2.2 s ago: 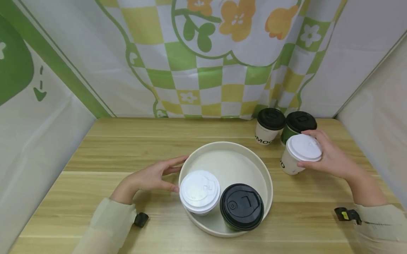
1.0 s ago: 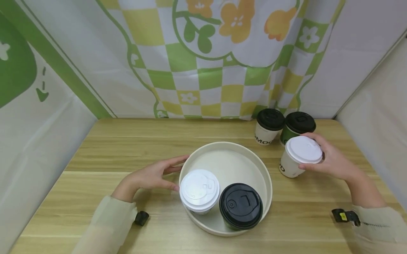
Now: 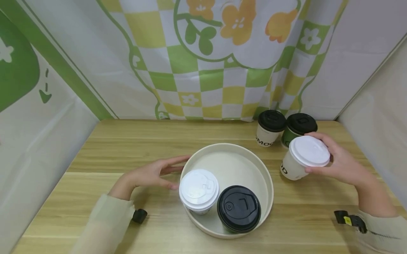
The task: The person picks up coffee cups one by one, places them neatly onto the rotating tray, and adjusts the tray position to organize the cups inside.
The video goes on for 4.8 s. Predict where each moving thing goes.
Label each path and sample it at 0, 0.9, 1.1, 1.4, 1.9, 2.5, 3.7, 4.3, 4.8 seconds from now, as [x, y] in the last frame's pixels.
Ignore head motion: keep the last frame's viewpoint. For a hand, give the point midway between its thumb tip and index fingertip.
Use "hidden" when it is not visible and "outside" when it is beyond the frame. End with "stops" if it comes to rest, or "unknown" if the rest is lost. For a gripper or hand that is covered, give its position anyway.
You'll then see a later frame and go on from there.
small white cup with white lid: [199, 192] [198, 190] [197, 188] [196, 185] [195, 182] [195, 180] [195, 174] [196, 171] [196, 169]
small green cup with black lid: [238, 210] [236, 210] [233, 210] [229, 210] [226, 210] [222, 209] [216, 207] [212, 205] [210, 204]
left hand: [179, 170] [176, 178] [177, 176] [179, 174] [180, 171] [182, 168] [175, 178] [177, 176] [178, 174]

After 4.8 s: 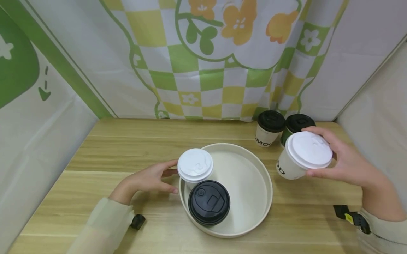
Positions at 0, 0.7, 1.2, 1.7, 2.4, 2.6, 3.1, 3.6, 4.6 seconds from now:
large white cup with white lid: [304, 155] [300, 156] [291, 161] [280, 167] [266, 176] [262, 181] [253, 191] [248, 198] [250, 201]
right hand: [297, 151] [293, 153] [283, 160] [271, 165] [258, 175] [254, 179] [244, 189] [239, 198] [241, 200]

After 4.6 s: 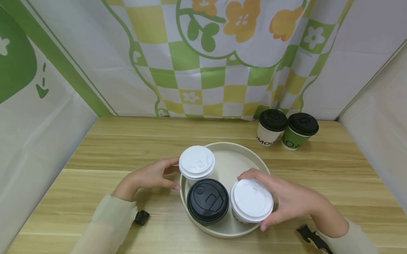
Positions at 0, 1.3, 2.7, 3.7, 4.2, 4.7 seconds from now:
right hand: [242, 200] [256, 177] [288, 133] [298, 124] stops

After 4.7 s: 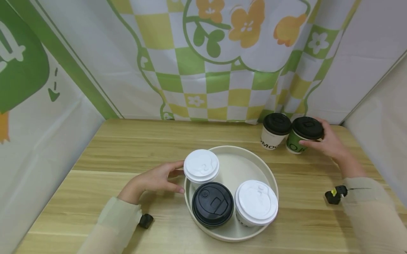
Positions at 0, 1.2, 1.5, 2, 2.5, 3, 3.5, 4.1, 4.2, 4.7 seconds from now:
large white cup with white lid: [256, 204] [256, 204] [256, 204] [256, 204] [256, 204] [253, 205] [254, 204] [251, 205] [250, 206] [247, 207]
large green cup with black lid: [304, 135] [316, 137] [317, 139] [318, 146] [315, 152] [311, 155] [308, 156] stops
small white cup with white lid: [202, 169] [202, 169] [202, 169] [202, 169] [202, 169] [202, 166] [202, 167] [203, 165] [204, 164] [206, 161]
small green cup with black lid: [213, 205] [213, 205] [213, 205] [213, 205] [213, 205] [210, 202] [210, 203] [208, 200] [207, 200] [205, 197]
right hand: [299, 129] [310, 132] [311, 135] [310, 144] [308, 149] [304, 151] [301, 152] stops

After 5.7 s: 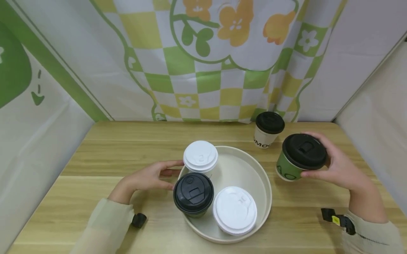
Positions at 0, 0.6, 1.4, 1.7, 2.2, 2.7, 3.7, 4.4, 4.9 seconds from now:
large white cup with white lid: [235, 211] [234, 212] [229, 212] [225, 211] [222, 211] [220, 210] stops
large green cup with black lid: [301, 157] [300, 157] [300, 157] [300, 157] [297, 158] [292, 158] [270, 174] [261, 187] [260, 194]
small white cup with white lid: [201, 160] [201, 160] [205, 158] [207, 157] [208, 157] [210, 156] stops
small green cup with black lid: [194, 195] [193, 194] [191, 191] [191, 187] [190, 185] [190, 182] stops
left hand: [176, 172] [171, 183] [172, 181] [174, 178] [174, 177] [175, 175] stops
right hand: [294, 153] [294, 153] [293, 153] [293, 153] [290, 154] [284, 156] [263, 170] [255, 183] [254, 189]

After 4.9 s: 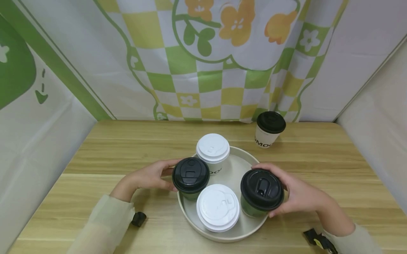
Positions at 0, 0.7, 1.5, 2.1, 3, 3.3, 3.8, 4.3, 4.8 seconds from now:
right hand: [254, 188] [251, 192] [255, 191] [267, 177] [274, 155] [274, 148] [272, 137] [271, 130] [270, 125]

